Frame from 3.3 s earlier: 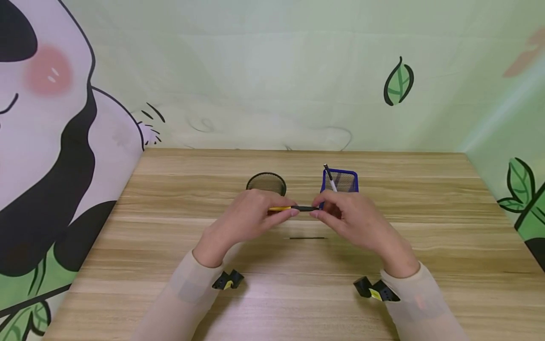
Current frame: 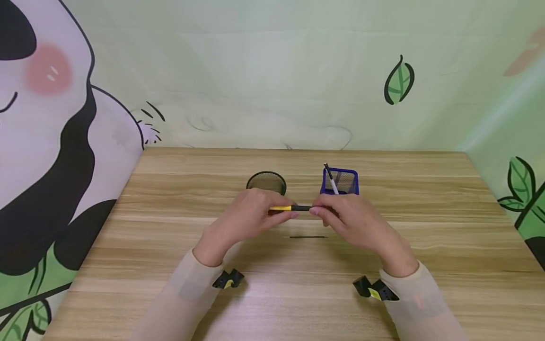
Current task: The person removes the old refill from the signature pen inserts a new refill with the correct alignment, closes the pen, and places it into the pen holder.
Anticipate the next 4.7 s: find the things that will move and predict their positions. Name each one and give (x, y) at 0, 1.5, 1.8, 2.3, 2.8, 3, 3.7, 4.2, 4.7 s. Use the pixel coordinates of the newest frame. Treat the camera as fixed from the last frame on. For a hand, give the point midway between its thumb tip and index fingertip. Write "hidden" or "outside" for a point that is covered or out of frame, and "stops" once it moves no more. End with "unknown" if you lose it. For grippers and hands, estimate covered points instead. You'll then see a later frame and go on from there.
black pen grip tip: (304, 208) (304, 208) (304, 208) (304, 208) (305, 209) (305, 209) (312, 206) (312, 206) (317, 203)
right hand: (306, 210) (306, 210) (307, 211) (309, 212) (311, 213) (311, 212) (316, 208) stops

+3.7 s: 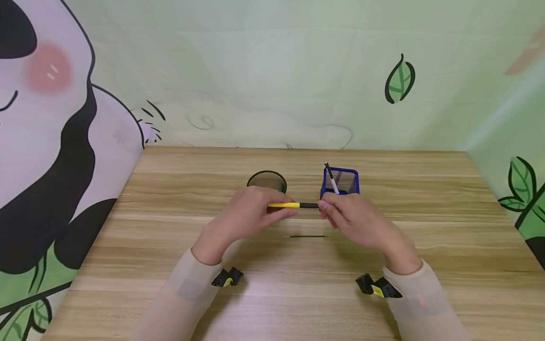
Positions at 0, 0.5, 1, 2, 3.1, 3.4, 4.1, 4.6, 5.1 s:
yellow pen barrel: (281, 205) (281, 204) (284, 202) (293, 196) (308, 183) (315, 178) (328, 167) (337, 157) (352, 154)
black pen grip tip: (312, 206) (312, 205) (317, 202) (328, 197) hidden hidden hidden hidden (351, 179)
left hand: (289, 210) (288, 210) (287, 205) (282, 199) (299, 184) (309, 177) (325, 165) (333, 158) (324, 161)
right hand: (316, 208) (316, 207) (319, 206) (331, 201) (317, 190) (320, 187) (325, 180) (331, 169) (341, 164)

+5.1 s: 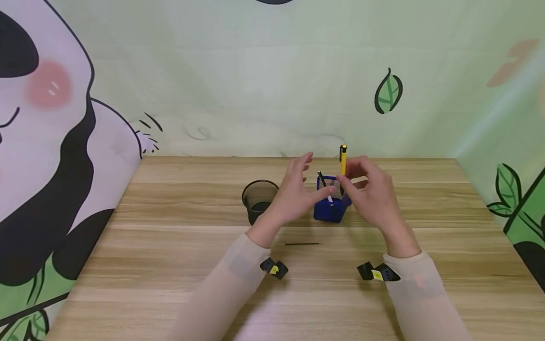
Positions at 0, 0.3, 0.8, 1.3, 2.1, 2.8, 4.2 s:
yellow pen barrel: (343, 162) (346, 162) (352, 162) (350, 165) (345, 174) (342, 183) (345, 182)
black pen grip tip: (342, 187) (344, 187) (345, 188) (344, 192) (340, 198) hidden hidden
left hand: (317, 169) (318, 180) (321, 184) unknown

